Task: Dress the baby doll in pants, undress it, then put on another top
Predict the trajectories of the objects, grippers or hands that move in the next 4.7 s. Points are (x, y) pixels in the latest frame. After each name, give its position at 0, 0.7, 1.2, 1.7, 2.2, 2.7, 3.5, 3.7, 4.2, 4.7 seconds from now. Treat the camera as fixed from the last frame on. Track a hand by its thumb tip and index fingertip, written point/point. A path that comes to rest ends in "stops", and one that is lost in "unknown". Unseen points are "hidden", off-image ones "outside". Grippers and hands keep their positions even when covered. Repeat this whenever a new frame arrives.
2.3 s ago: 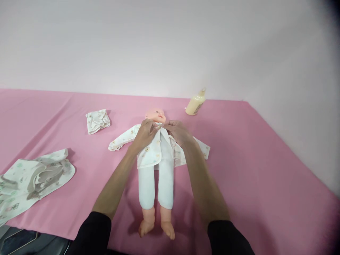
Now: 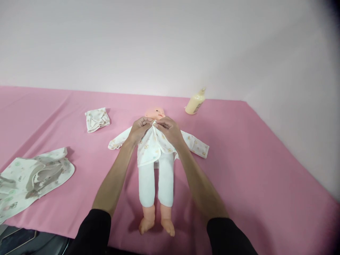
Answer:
left hand: (155, 123)/(153, 122) (154, 126)/(154, 120) (154, 126)/(152, 121) (153, 125)/(152, 121) (153, 125)/(152, 120) (152, 127)/(151, 120) (155, 127)/(157, 124) (155, 127)/(157, 124) (151, 128)/(153, 129) (149, 141)/(149, 142)
right hand: (156, 125)/(155, 124) (155, 126)/(153, 127) (155, 127)/(154, 127) (154, 128)/(153, 130) (152, 130)/(151, 128) (157, 127)/(153, 130) (160, 129)/(163, 134) (161, 128)/(162, 133) (159, 131)/(162, 135) (158, 141)/(165, 143)

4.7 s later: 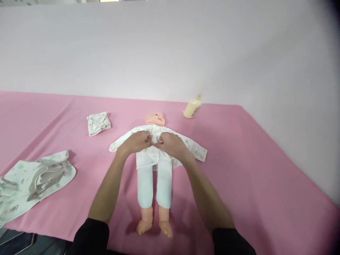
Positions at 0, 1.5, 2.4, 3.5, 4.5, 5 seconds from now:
left hand: (149, 144)/(149, 145) (155, 148)/(151, 145) (155, 140)/(149, 145) (160, 142)/(159, 147) (160, 140)/(151, 143) (161, 139)/(151, 143)

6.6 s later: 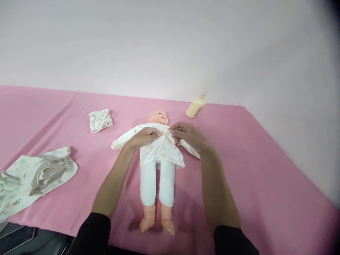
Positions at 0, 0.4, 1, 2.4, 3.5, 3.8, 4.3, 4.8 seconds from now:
right hand: (170, 133)/(169, 133) (166, 138)/(164, 138) (161, 132)/(165, 139) (164, 134)/(166, 136) (165, 131)/(165, 136) (165, 134)/(165, 134) (164, 131)/(163, 129) (164, 130)/(163, 131)

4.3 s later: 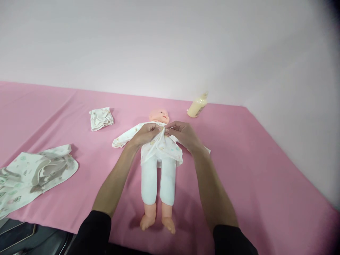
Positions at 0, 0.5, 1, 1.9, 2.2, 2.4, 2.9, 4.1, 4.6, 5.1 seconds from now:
right hand: (166, 130)/(165, 128) (166, 129)/(165, 130) (164, 128)/(162, 127) (162, 129)/(163, 131) (160, 135)/(163, 136) (162, 141)/(163, 135) (168, 134)/(166, 136) (171, 135)/(164, 135) (167, 132)/(165, 134) (165, 130)/(164, 132)

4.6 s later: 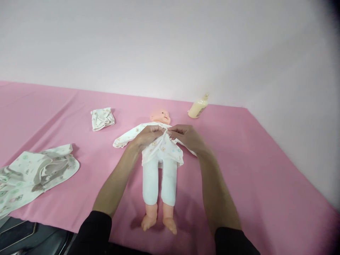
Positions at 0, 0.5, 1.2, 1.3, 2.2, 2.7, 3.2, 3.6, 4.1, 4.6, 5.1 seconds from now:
right hand: (169, 133)/(167, 134) (167, 131)/(166, 132) (166, 134)/(167, 137) (166, 134)/(167, 137) (167, 138)/(164, 137) (163, 144)/(162, 133) (166, 144)/(163, 135) (166, 144)/(162, 137) (169, 134)/(168, 138) (171, 136)/(169, 135) (169, 139)/(167, 139)

